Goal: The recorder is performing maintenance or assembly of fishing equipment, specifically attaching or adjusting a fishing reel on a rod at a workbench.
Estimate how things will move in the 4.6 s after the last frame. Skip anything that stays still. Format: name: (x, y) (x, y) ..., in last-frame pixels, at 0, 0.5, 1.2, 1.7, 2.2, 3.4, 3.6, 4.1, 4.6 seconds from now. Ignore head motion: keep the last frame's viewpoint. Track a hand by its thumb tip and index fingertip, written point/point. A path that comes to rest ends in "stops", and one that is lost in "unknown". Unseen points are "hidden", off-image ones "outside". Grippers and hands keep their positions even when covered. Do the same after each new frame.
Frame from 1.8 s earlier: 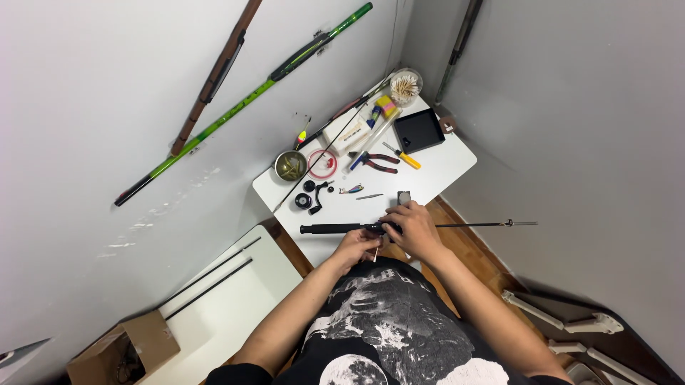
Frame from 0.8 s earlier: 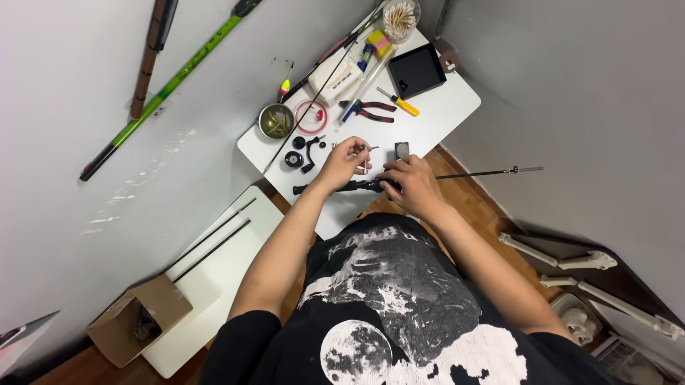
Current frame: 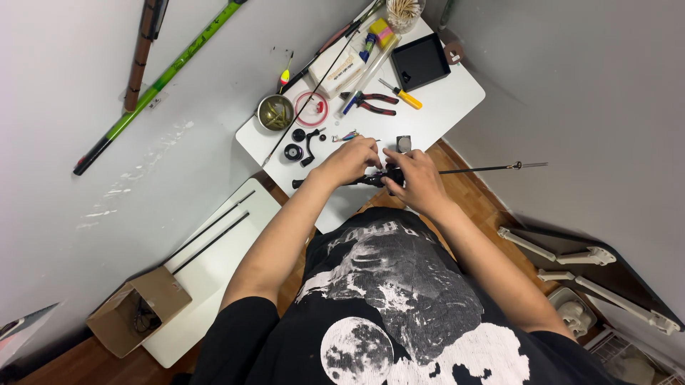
left hand: (370, 164)/(378, 167) (378, 163)/(383, 151) (375, 156)/(385, 150) (376, 157)/(380, 150) (376, 156)/(379, 149) (376, 158)/(377, 153) (376, 157)/(379, 151) (377, 157)/(378, 149) (371, 146)/(374, 140)

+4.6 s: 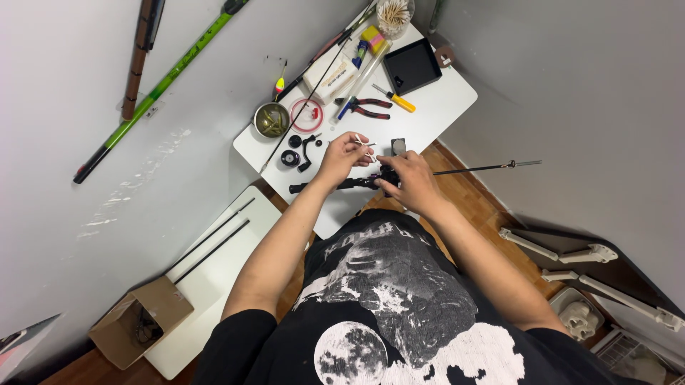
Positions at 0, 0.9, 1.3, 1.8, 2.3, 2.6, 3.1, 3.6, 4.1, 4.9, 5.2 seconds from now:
cotton swab: (365, 150) (385, 156) (391, 160) (385, 160) (363, 167) (365, 167) (361, 166) (382, 176) (375, 201) stops
left hand: (367, 149)/(369, 143) (385, 157)/(384, 155) (381, 162)/(382, 156) (369, 161)/(370, 159) (350, 157)/(355, 156) (350, 158)/(357, 158) (354, 153)/(346, 158) (375, 169)/(366, 170) (372, 210)/(373, 208) (382, 204)/(380, 206) (378, 203)/(380, 204)
right hand: (378, 184)/(380, 159) (393, 162)/(396, 158) (403, 165)/(405, 163) (392, 166)/(395, 156) (411, 164)/(413, 148) (412, 164)/(413, 150) (414, 162)/(413, 149) (383, 183)/(385, 168) (391, 169)/(393, 157) stops

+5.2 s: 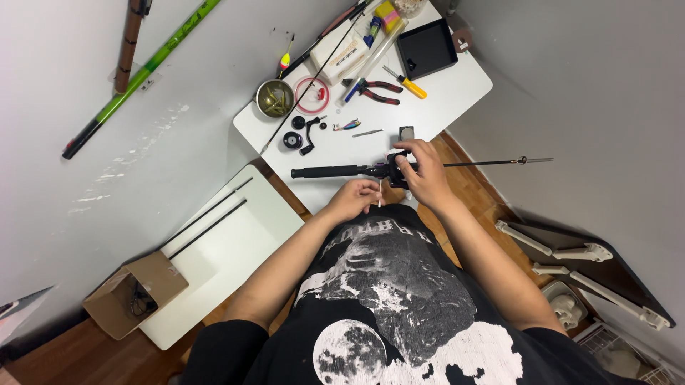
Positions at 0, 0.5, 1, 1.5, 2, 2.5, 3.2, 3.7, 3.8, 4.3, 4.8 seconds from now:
cotton swab: (380, 194) (384, 184) (402, 172) (415, 165) (427, 165) (410, 162) (411, 165) (422, 165) (420, 166) (406, 170) (406, 167)
left hand: (381, 194)/(382, 195) (381, 194)/(381, 194) (396, 180)/(395, 178) (405, 170)/(407, 165) (398, 177)/(394, 145) (398, 177)/(394, 146) (397, 176)/(393, 145) (395, 164)/(389, 140) (394, 171)/(391, 144) (393, 180)/(385, 159) (393, 174)/(384, 162)
right hand: (398, 158)/(397, 147) (393, 179)/(393, 170) (407, 177)/(410, 167) (422, 168)/(424, 165) (430, 168)/(434, 168) (414, 163)/(415, 163) (418, 171)/(418, 171) (437, 161)/(432, 167) (433, 163)/(431, 166) (416, 179)/(413, 175) (415, 171)/(414, 171)

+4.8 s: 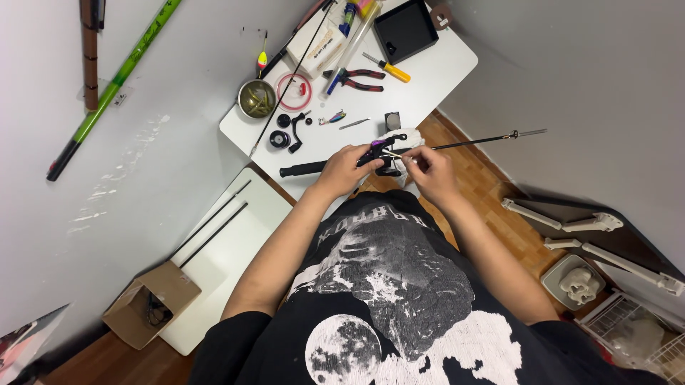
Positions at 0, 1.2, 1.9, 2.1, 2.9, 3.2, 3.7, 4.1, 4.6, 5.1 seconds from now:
black fishing rod with spinning reel: (384, 156) (383, 156) (385, 164) (384, 165) (384, 168) stops
cotton swab: (396, 155) (393, 172) (397, 164) (397, 170) (395, 168) (395, 171) (394, 175) (392, 177) (392, 178) (393, 170)
left hand: (383, 164)/(373, 152) (382, 164)/(372, 155) (384, 170)/(376, 163) (383, 171)/(376, 160) (385, 174)/(375, 165) (386, 176)/(377, 167) stops
right hand: (406, 159)/(405, 159) (402, 177)/(403, 177) (405, 166)/(406, 167) (403, 174)/(405, 175) (403, 172)/(401, 170) (399, 176)/(398, 172) (396, 177)/(395, 172) (395, 180)/(396, 178) (396, 186)/(399, 185) (396, 175)/(398, 175)

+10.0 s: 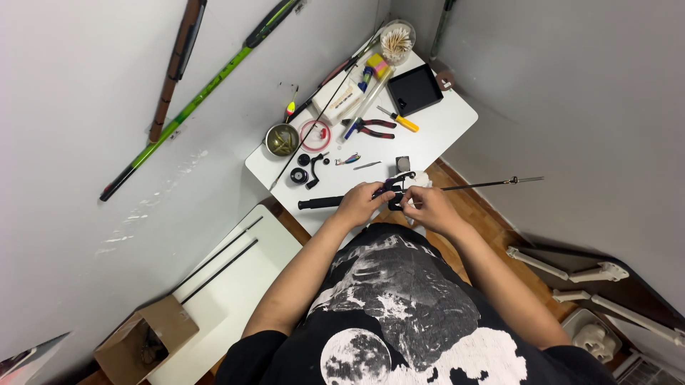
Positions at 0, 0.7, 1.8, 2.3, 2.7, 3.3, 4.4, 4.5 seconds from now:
left hand: (395, 195)/(384, 198) (394, 194)/(384, 196) (394, 198)/(384, 183) (394, 198)/(384, 183) (393, 196)/(384, 183) (392, 189)/(385, 174) stops
right hand: (406, 207)/(405, 205) (412, 206)/(411, 205) (410, 203)/(410, 201) (407, 203)/(406, 205) (405, 204)/(404, 203) (406, 197)/(406, 199) stops

